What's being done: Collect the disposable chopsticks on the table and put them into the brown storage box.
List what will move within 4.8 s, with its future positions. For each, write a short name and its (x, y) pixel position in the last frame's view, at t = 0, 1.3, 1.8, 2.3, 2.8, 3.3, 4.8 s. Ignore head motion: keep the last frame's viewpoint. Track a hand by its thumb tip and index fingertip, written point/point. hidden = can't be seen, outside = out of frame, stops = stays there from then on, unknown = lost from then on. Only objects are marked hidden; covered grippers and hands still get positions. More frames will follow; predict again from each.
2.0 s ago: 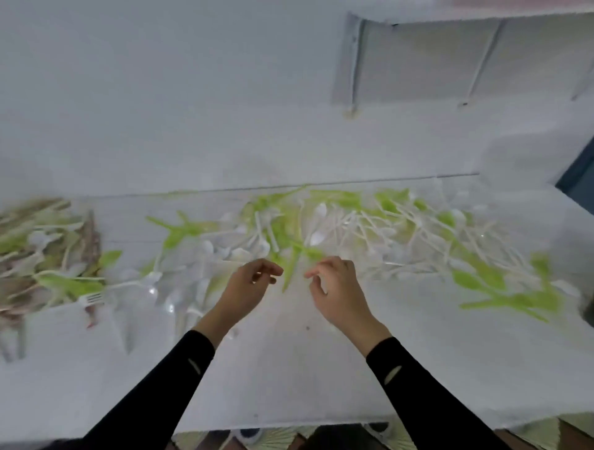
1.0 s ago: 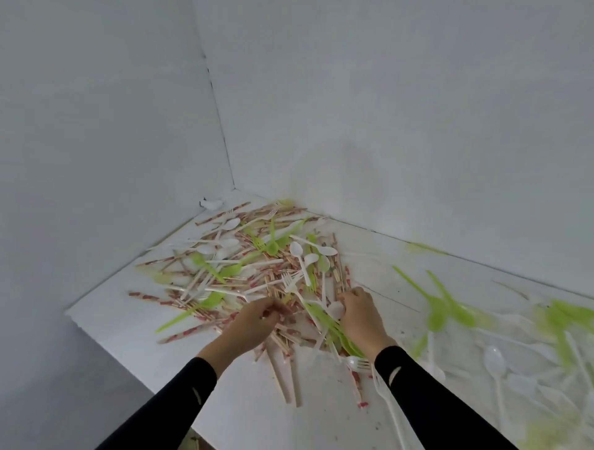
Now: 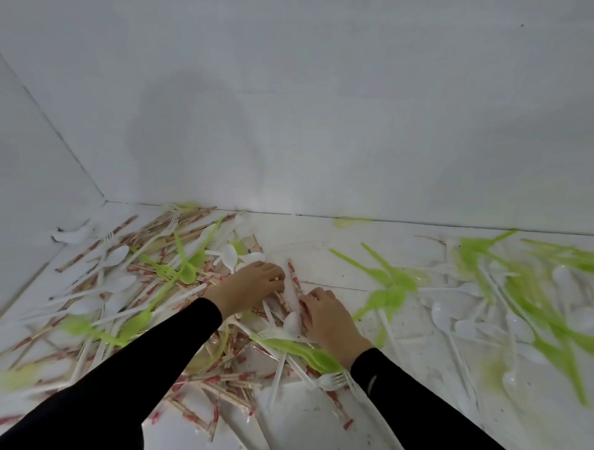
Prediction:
bundle of wrapped chopsticks: hidden (261, 269) (205, 253) (208, 318) (153, 368) (215, 350) (260, 342)
bundle of wrapped chopsticks: hidden (334, 278) (274, 326) (297, 308) (276, 344) (253, 385) (362, 323)
left hand: (266, 295)/(277, 291) (275, 275)/(275, 274) (227, 258)/(227, 252) (214, 332)/(216, 345) (166, 381)/(167, 386) (222, 363)/(218, 361) (246, 346)/(255, 330)
right hand: (303, 309)/(303, 304) (323, 280)/(312, 291) (274, 329)/(271, 327) (299, 309)/(303, 310) (208, 396)/(202, 361) (263, 386)/(246, 359) (360, 331)/(365, 332)

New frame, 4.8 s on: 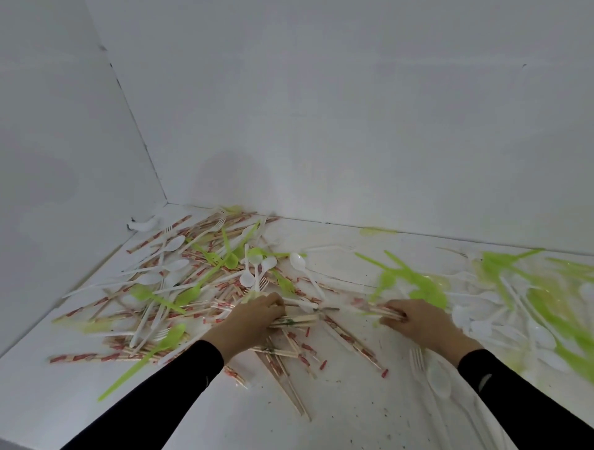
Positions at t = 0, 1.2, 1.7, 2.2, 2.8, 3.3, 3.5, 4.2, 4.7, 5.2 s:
bundle of wrapped chopsticks: (290, 321) (288, 260) (287, 274) (296, 215) (303, 272) (303, 261) (301, 263) (244, 249) (269, 246) (294, 287)
bundle of wrapped chopsticks: (382, 311) (361, 283) (352, 306) (367, 251) (378, 261) (363, 261) (356, 256) (329, 283) (341, 314) (333, 320)
left hand: (278, 322)/(286, 311) (286, 267)/(290, 264) (276, 271)/(283, 269) (303, 225)/(303, 228) (299, 277)/(305, 272) (316, 276)/(311, 280) (316, 279)/(309, 282) (264, 248)/(262, 265) (278, 256)/(278, 256) (287, 296)/(283, 292)
right hand: (380, 318)/(385, 320) (366, 294)/(373, 295) (355, 308)/(359, 312) (359, 259)/(353, 265) (376, 232)/(356, 239) (338, 246)/(343, 259) (332, 251)/(337, 262) (330, 287)/(332, 284) (342, 320)/(353, 319) (334, 354)/(342, 340)

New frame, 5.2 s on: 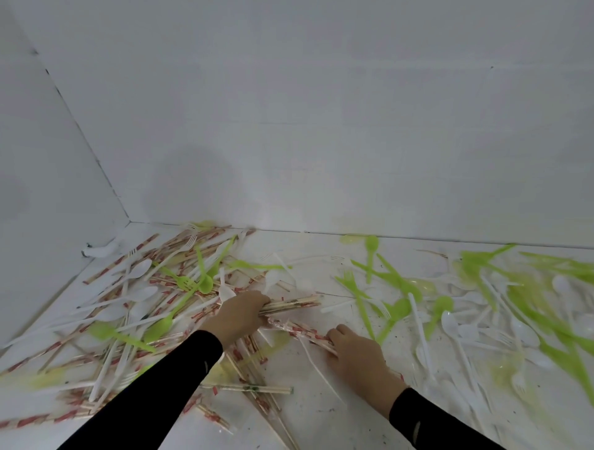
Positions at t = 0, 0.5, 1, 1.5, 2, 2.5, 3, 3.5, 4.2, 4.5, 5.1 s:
bundle of wrapped chopsticks: (277, 307) (256, 274) (200, 236) (217, 258) (261, 305) (246, 245) (289, 257) (540, 290) outside outside outside
bundle of wrapped chopsticks: (320, 340) (330, 326) (337, 274) (277, 278) (345, 253) (374, 246) (414, 277) outside outside hidden hidden
left hand: (269, 317)/(265, 313) (260, 285)/(254, 286) (220, 235)/(226, 252) (234, 272)/(230, 276) (241, 309)/(249, 302) (258, 248)/(265, 251) (309, 238)/(309, 239) (584, 285)/(573, 313) outside outside outside
right hand: (324, 377)/(332, 361) (347, 356)/(351, 340) (335, 280)/(327, 283) (277, 294)/(288, 297) (334, 265)/(334, 268) (361, 252)/(354, 257) (389, 267)/(378, 278) outside outside outside outside

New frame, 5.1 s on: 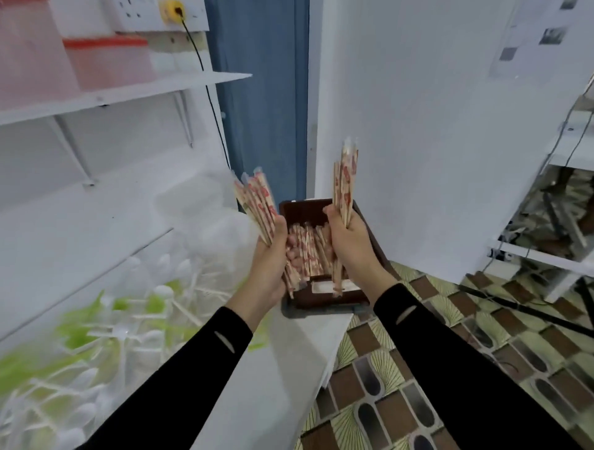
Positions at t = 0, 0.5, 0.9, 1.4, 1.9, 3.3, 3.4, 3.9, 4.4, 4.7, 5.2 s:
bundle of wrapped chopsticks: (269, 227) (319, 235) (315, 232) (317, 240) (321, 236) hidden hidden hidden hidden hidden hidden
bundle of wrapped chopsticks: (343, 209) (345, 223) (336, 229) (341, 233) (342, 239) hidden hidden hidden hidden hidden hidden
left hand: (284, 216)/(290, 233) (336, 248)/(334, 244) (322, 251)/(316, 218) (324, 253)/(315, 236) (284, 251)/(296, 242) unknown
right hand: (330, 205)/(324, 215) (336, 232)/(336, 233) (337, 240)/(341, 226) (338, 254)/(341, 247) (299, 254)/(290, 250) unknown

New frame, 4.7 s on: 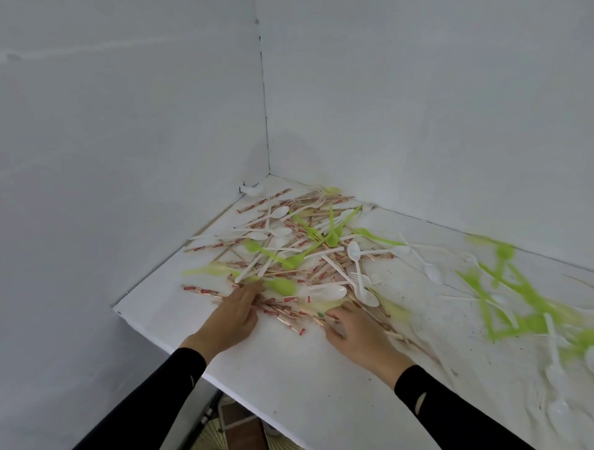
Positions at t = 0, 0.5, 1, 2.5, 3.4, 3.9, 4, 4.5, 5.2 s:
bundle of wrapped chopsticks: (260, 306) (258, 308) (298, 252) (351, 317) (351, 333) (391, 377) (394, 377) (330, 230) (300, 234)
bundle of wrapped chopsticks: (329, 320) (353, 319) (363, 317) (383, 319) (401, 325) (424, 301) (435, 299) (428, 280) (350, 268)
left hand: (255, 304)/(263, 285) (263, 301)/(261, 304) (295, 255)/(297, 258) (335, 314)/(349, 311) (346, 330)/(353, 323) (374, 379)/(392, 372) (380, 376)/(391, 369) (350, 241)/(346, 244) (308, 243)/(304, 249)
right hand: (324, 325)/(324, 314) (352, 320)/(356, 318) (360, 322)/(375, 309) (376, 334)/(386, 335) (393, 336)/(411, 342) (418, 310)/(432, 325) (422, 295)/(429, 313) (413, 286)/(415, 300) (351, 271)/(347, 266)

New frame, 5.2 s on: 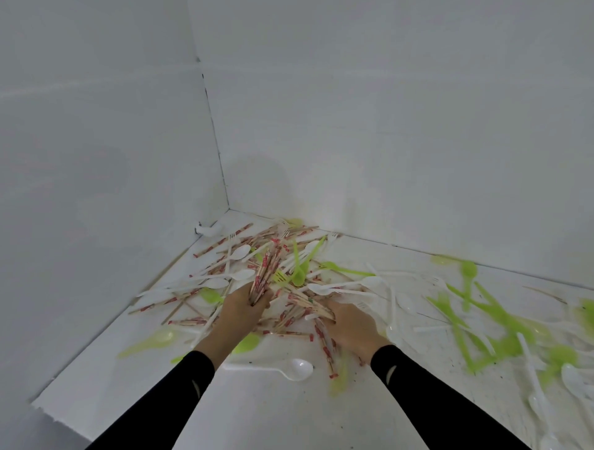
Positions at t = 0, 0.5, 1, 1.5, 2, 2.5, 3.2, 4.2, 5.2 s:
bundle of wrapped chopsticks: (262, 280) (318, 294) (316, 292) (318, 270) (311, 294) (289, 287) (294, 310) (297, 275) (308, 290)
bundle of wrapped chopsticks: (320, 310) (396, 314) (367, 319) (400, 272) (375, 311) (355, 314) (388, 325) (362, 288) (375, 272)
left hand: (271, 289)/(267, 297) (313, 299)/(308, 297) (299, 292)/(305, 287) (319, 281)/(302, 288) (305, 310)/(298, 305) (291, 305)/(280, 295) (283, 316)/(280, 317) (299, 289)/(294, 295) (304, 308)/(296, 305)
right hand: (321, 315)/(317, 308) (397, 321)/(400, 329) (370, 323)/(360, 309) (393, 272)/(394, 279) (375, 321)/(385, 324) (348, 324)/(360, 327) (375, 334)/(386, 345) (347, 291)/(350, 299) (364, 271)/(367, 283)

